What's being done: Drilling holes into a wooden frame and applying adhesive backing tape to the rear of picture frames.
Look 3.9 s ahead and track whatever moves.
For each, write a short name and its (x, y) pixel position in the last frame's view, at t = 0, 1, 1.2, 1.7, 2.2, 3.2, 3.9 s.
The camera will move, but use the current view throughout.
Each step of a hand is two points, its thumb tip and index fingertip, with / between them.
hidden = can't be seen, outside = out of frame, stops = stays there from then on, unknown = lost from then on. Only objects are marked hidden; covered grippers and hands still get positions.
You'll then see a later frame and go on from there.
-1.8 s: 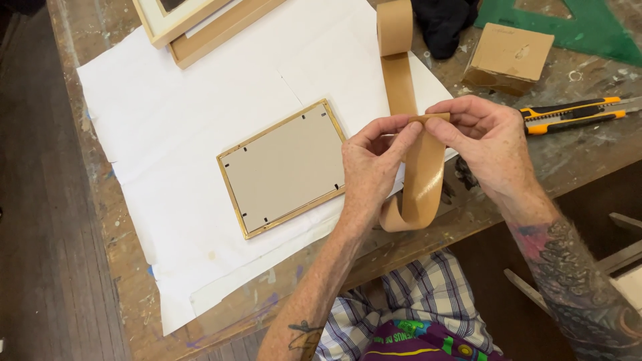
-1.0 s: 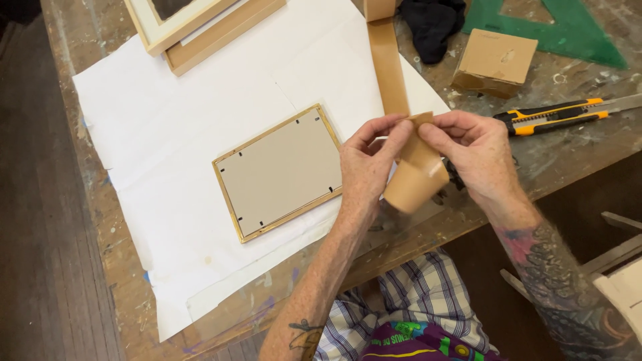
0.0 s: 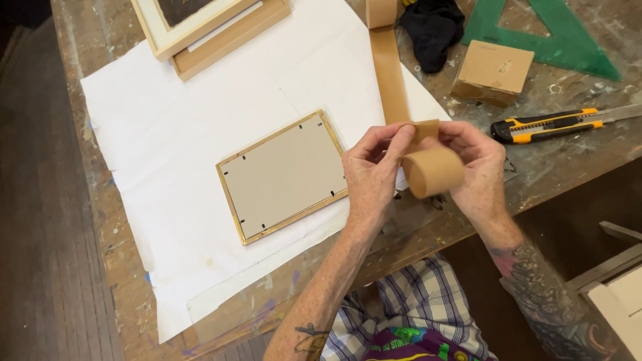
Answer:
brown paper tape strip: (431, 166) (447, 178) (452, 176) (453, 171) (413, 195) (420, 168) (413, 176)
left hand: (413, 128)/(409, 122) (411, 142)/(415, 141) (422, 145)/(420, 137) (418, 149)/(417, 141) (399, 142)/(399, 136) (404, 132)/(400, 124) (411, 139)/(405, 131)
right hand: (417, 143)/(424, 128) (436, 148)/(439, 128) (425, 148)/(430, 132) (434, 139)/(433, 137) (481, 195)/(457, 187) (426, 144)/(434, 135) (423, 134)/(430, 132)

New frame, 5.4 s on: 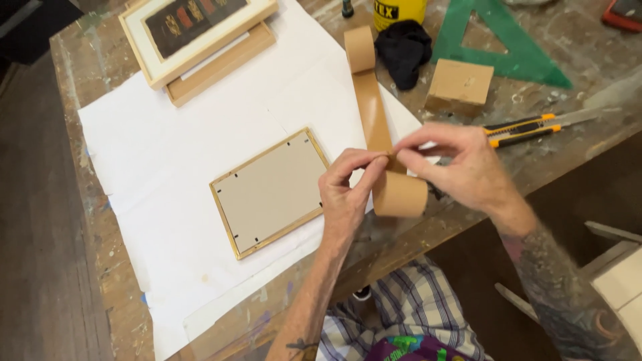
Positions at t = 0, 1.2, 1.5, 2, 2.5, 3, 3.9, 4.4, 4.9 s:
brown paper tape strip: (399, 193) (393, 199) (393, 200) (390, 195) (392, 184) (396, 184) (399, 190) (399, 196) (378, 96)
black and orange utility knife: (522, 130) (522, 130) (522, 130) (527, 126) (552, 104) (490, 101) (479, 89) (471, 103) (561, 70)
left hand: (385, 160)/(386, 153) (391, 169)/(394, 158) (396, 171)/(400, 166) (389, 173)/(380, 154) (383, 158)/(374, 149) (386, 160)/(380, 149) (399, 162)/(392, 152) (402, 167)/(396, 155) (349, 115)/(353, 84)
right hand: (405, 154)/(399, 144) (405, 162)/(409, 159) (427, 161)/(426, 165) (534, 146)/(524, 106) (546, 102)/(551, 88) (481, 106)/(483, 94) (481, 92)/(477, 78) (480, 101)/(483, 85) (571, 87)/(561, 58)

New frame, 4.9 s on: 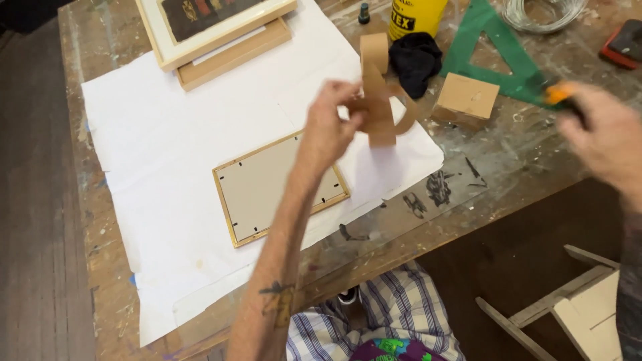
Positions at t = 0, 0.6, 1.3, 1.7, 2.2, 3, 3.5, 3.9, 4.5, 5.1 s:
brown paper tape strip: (393, 103) (269, 220) (293, 226) (297, 246) (337, 277) (333, 232) (349, 298) (360, 305) (301, 166) (322, 226)
black and orange utility knife: (564, 98) (499, 130) stops
left hand: (363, 118)/(370, 89) (251, 202)/(258, 169) (287, 210)/(274, 189) (291, 235)/(295, 221) (330, 249)/(338, 238) (271, 231)/(273, 222) (332, 264)/(333, 249) (338, 256)/(325, 232) (258, 237)/(258, 241) (291, 265)/(295, 259)
right hand: (569, 117)/(561, 90) (425, 83)/(419, 52) (320, 188)/(310, 200) (314, 242)/(304, 217) (340, 256)/(334, 245) (402, 243)/(401, 232) (355, 252)/(345, 236) (353, 285)/(352, 272) (484, 160)/(485, 136) (393, 168)/(380, 138)

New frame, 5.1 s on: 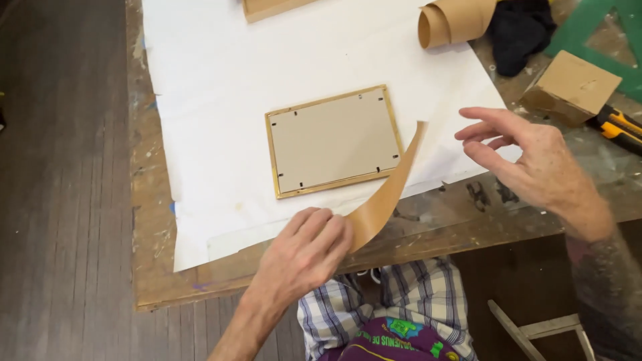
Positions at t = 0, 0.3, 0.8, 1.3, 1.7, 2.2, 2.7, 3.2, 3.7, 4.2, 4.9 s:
brown paper tape strip: (386, 198) (386, 199) (379, 217) (358, 212) (358, 212) (358, 212) (358, 212) (358, 212) (358, 212) (320, 247) (345, 241)
yellow plastic Fortex tub: hidden hidden hidden hidden (508, 94) (501, 107) (504, 113) (501, 96) (502, 102) stops
black foam brush with wooden handle: hidden hidden hidden hidden (490, 79) (496, 95) (528, 76) (539, 86) (463, 154) (384, 224) (429, 223)
left hand: (339, 231)/(345, 226) (327, 232)/(337, 215) (301, 227)/(320, 210) (402, 193)/(379, 130) (524, 132)/(472, 61) (505, 143)/(480, 72) (510, 144)/(487, 72) (510, 136)/(476, 68) (343, 221)/(327, 198) (316, 246)/(309, 231) (315, 251)/(313, 244)
right hand: (472, 150)/(464, 113) (476, 136)/(474, 113) unknown

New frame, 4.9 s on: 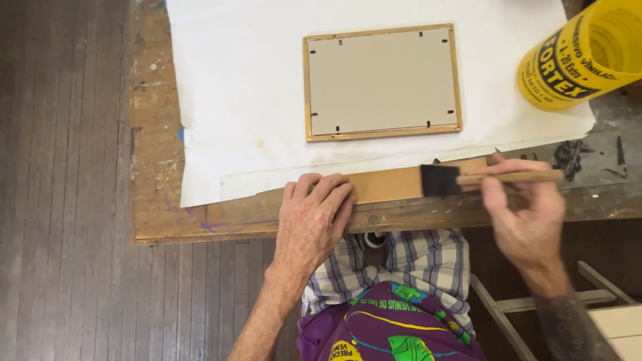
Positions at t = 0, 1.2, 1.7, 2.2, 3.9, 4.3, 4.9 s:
brown paper tape strip: (401, 183) (423, 181) (420, 181) (416, 180) (416, 175) (424, 180) (394, 156)
black foam brush with wooden handle: (487, 178) (611, 167) (548, 161) (640, 139) outside outside outside
left hand: (351, 194)/(350, 187) (351, 197)/(350, 187) (351, 196)/(350, 186) (440, 235)/(434, 214) (427, 206)/(442, 183) (425, 192)/(438, 168) (375, 208)/(319, 115)
right hand: (489, 180)/(496, 169) (615, 162)/(627, 154) (540, 161)/(548, 150) (580, 126)/(600, 110) outside outside (465, 158)/(472, 144)

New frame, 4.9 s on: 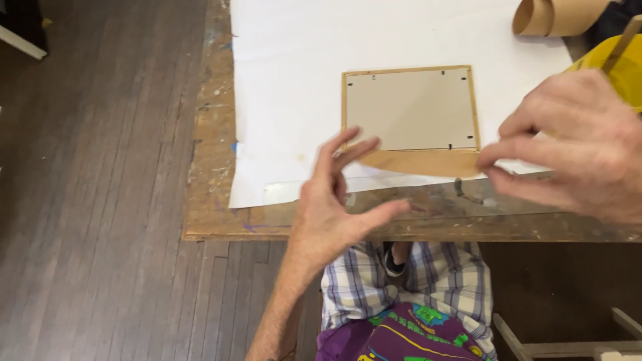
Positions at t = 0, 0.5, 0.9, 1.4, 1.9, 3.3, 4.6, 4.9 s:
brown paper tape strip: (421, 162) (427, 149) (428, 131) (410, 142) (410, 144) (408, 145) (413, 144) (414, 142)
left hand: (404, 206)/(359, 131) (357, 178)/(340, 128) (355, 143)/(348, 110) (351, 142)/(348, 112) (350, 144)/(351, 113) stops
right hand: (480, 170)/(486, 158) (505, 132)/(517, 118) (498, 133)/(503, 129) (466, 148)/(476, 152) (464, 149)/(477, 154) (463, 153)/(472, 152) (469, 146)/(488, 134) (469, 143)/(489, 137)

